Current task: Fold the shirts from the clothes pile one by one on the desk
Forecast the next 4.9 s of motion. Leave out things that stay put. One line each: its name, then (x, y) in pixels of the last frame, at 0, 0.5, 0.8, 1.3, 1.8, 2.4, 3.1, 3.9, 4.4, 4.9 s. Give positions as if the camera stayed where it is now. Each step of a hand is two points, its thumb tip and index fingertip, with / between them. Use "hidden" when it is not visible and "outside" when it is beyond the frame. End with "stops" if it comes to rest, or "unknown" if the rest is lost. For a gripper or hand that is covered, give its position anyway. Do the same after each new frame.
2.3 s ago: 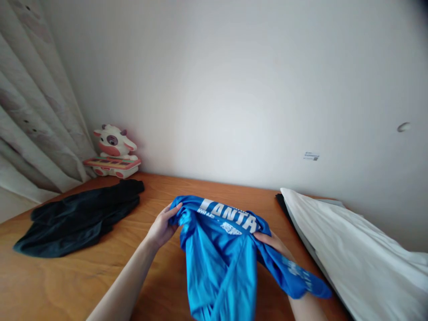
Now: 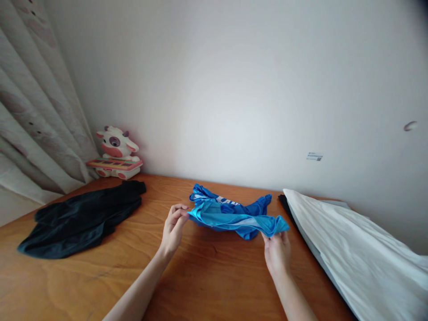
blue marathon t-shirt: (229, 216) (229, 232) (225, 221) (222, 238) (223, 243) (222, 254) (220, 262) (220, 278) (219, 261) (215, 257)
left hand: (186, 213)/(190, 221) (203, 230)/(206, 223) (169, 206)/(164, 206) (167, 204)/(166, 208) (172, 233)/(185, 222) (201, 294)/(213, 237) (181, 252)/(178, 228) (155, 285)/(162, 255) (203, 220)/(201, 211) (184, 211)/(182, 203)
right hand: (268, 223)/(270, 224) (274, 219)/(271, 239) (299, 222)/(298, 237) (295, 223)/(298, 246) (265, 236)/(264, 235) (246, 275)/(245, 240) (261, 270)/(255, 247) unknown

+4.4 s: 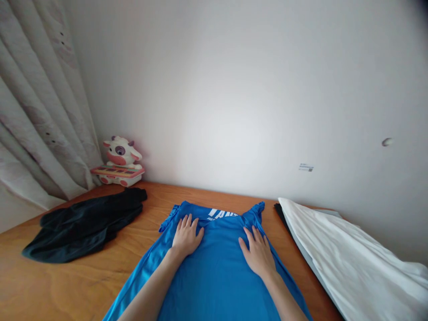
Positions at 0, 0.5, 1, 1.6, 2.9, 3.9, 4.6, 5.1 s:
blue marathon t-shirt: (217, 267) (214, 264) (215, 267) (217, 271) (218, 281) (218, 283) (221, 274) (219, 258)
left hand: (202, 227)/(200, 218) (184, 218)/(182, 210) (182, 222)/(184, 220) (191, 226)/(192, 212) (202, 233)/(208, 231) (204, 241)/(207, 237) (201, 234)/(197, 232) (203, 218)/(202, 209)
right hand: (241, 237)/(245, 227) (245, 222)/(251, 212) (252, 225)/(254, 230) (249, 232)/(256, 219) (265, 234)/(260, 230) (256, 242)/(251, 240) (253, 245)/(250, 242) (245, 225)/(248, 217)

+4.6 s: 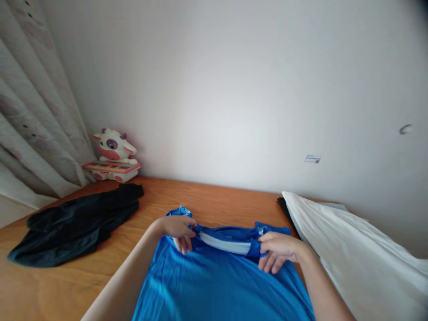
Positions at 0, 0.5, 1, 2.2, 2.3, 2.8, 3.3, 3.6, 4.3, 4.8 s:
blue marathon t-shirt: (221, 276) (219, 256) (215, 262) (212, 246) (211, 247) (212, 256) stops
left hand: (198, 233)/(194, 231) (201, 215)/(200, 205) (183, 241)/(189, 226) (160, 205)/(164, 204) (159, 208)/(163, 203) (182, 248)/(184, 227) (153, 212)/(155, 210) (153, 204)/(143, 204) (164, 193)/(166, 188) (177, 211)/(180, 209)
right hand: (255, 244)/(251, 240) (246, 221)/(249, 213) (249, 237)/(251, 226) (227, 236)/(229, 221) (227, 237)/(229, 222) (230, 255)/(238, 236) (231, 232)/(236, 222) (221, 217)/(222, 216) (195, 226)/(199, 217) (194, 216)/(195, 212)

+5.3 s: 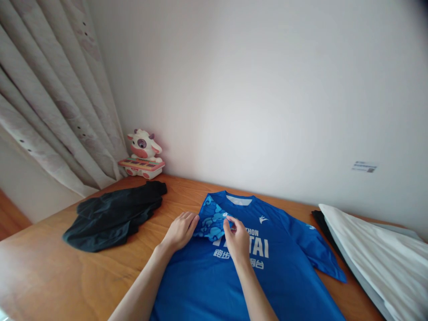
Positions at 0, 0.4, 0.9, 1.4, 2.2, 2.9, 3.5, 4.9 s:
blue marathon t-shirt: (233, 270) (242, 265) (242, 265) (236, 268) (237, 265) (240, 266) (237, 264) (234, 268)
left hand: (198, 218)/(201, 222) (218, 209)/(215, 202) (211, 206)/(211, 198) (222, 221)/(220, 211) (222, 219)/(219, 209) (254, 238)/(256, 232) (277, 268)/(283, 259) (225, 221)/(221, 210)
right hand: (226, 220)/(226, 218) (223, 228)/(223, 223) (208, 232)/(207, 233) (268, 212)/(265, 215) (325, 234)/(326, 233) (292, 257)/(285, 243) (295, 239)/(287, 235) (261, 230)/(263, 228)

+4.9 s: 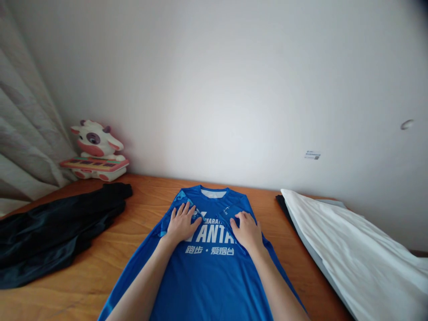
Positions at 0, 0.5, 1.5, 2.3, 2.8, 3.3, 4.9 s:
blue marathon t-shirt: (207, 263) (207, 264) (208, 251) (203, 270) (207, 282) (213, 297) outside
left hand: (198, 217)/(195, 207) (204, 218)/(192, 203) (206, 206)/(196, 195) (152, 253)/(145, 259) unknown
right hand: (233, 221)/(235, 219) (221, 225)/(228, 212) (222, 214)/(230, 203) (245, 250)/(242, 245) unknown

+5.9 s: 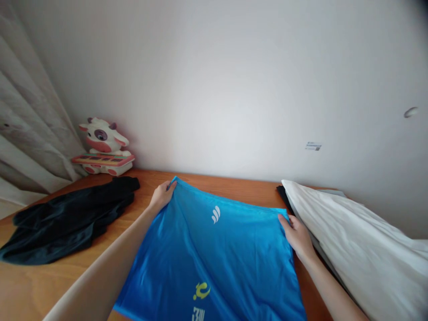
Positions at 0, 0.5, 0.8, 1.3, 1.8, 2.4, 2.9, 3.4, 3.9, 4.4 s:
blue marathon t-shirt: (215, 259) (218, 259) (217, 263) (222, 267) (221, 265) (220, 262) (221, 247) (234, 268) (240, 246) (361, 254)
left hand: (176, 182)/(176, 189) (207, 257)/(218, 236) (191, 249)/(194, 228) (222, 220)/(223, 207) (196, 212)/(193, 202) (190, 206)/(188, 209) (200, 208)/(197, 216) (222, 201)/(218, 208) (233, 209)/(231, 213) (323, 164)/(321, 164)
right hand: (279, 213)/(278, 220) (252, 320)/(246, 283) outside/(262, 287) (224, 215)/(222, 207) (250, 217)/(255, 207) (254, 216)/(255, 217) (260, 215)/(258, 217) (285, 258)/(300, 276) unknown

